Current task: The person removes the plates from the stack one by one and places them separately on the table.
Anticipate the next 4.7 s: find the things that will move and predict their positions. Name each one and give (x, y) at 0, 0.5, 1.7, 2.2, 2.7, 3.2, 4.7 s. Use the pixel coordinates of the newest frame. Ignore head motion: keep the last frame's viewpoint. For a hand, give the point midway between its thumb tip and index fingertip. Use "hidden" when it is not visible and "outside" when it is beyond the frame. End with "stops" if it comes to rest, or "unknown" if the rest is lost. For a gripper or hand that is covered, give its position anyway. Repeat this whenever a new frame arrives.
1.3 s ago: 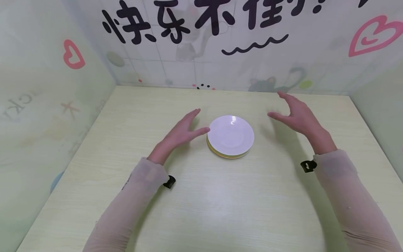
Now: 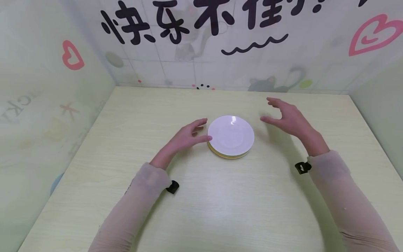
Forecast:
right hand: (258, 109) (254, 111) (243, 120) (241, 123) (243, 124) (244, 126) (245, 128)

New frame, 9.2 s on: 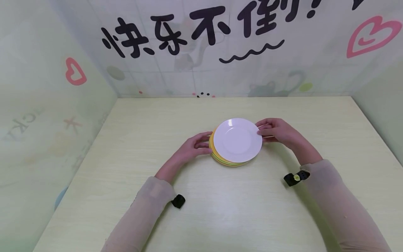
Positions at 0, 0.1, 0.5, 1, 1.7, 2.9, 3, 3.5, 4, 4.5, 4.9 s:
white plate: (237, 140) (238, 140) (238, 139) (239, 137) (243, 127) (248, 119) (249, 119) (250, 115) (251, 112) (253, 110) (254, 109)
right hand: (251, 129) (251, 129) (252, 128) (252, 126) (258, 120) (264, 116) (264, 115) (265, 113) (266, 111) (267, 109) (268, 109)

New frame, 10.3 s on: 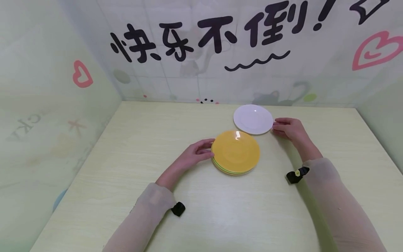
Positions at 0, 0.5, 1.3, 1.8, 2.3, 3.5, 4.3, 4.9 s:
right hand: (268, 122) (269, 123) (267, 125) (265, 127) (262, 128) (249, 135) (247, 140) (246, 140)

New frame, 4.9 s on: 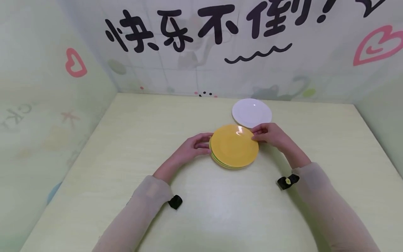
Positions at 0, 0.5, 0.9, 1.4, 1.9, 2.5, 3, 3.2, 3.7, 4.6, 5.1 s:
orange plate: (235, 146) (235, 144) (235, 143) (235, 142) (236, 142) (238, 140) (239, 137) (240, 137) (240, 134) (244, 131) (246, 128)
right hand: (245, 135) (246, 134) (247, 132) (247, 130) (248, 129) (250, 128) (252, 126) (252, 125) (254, 123) (257, 120) (260, 118)

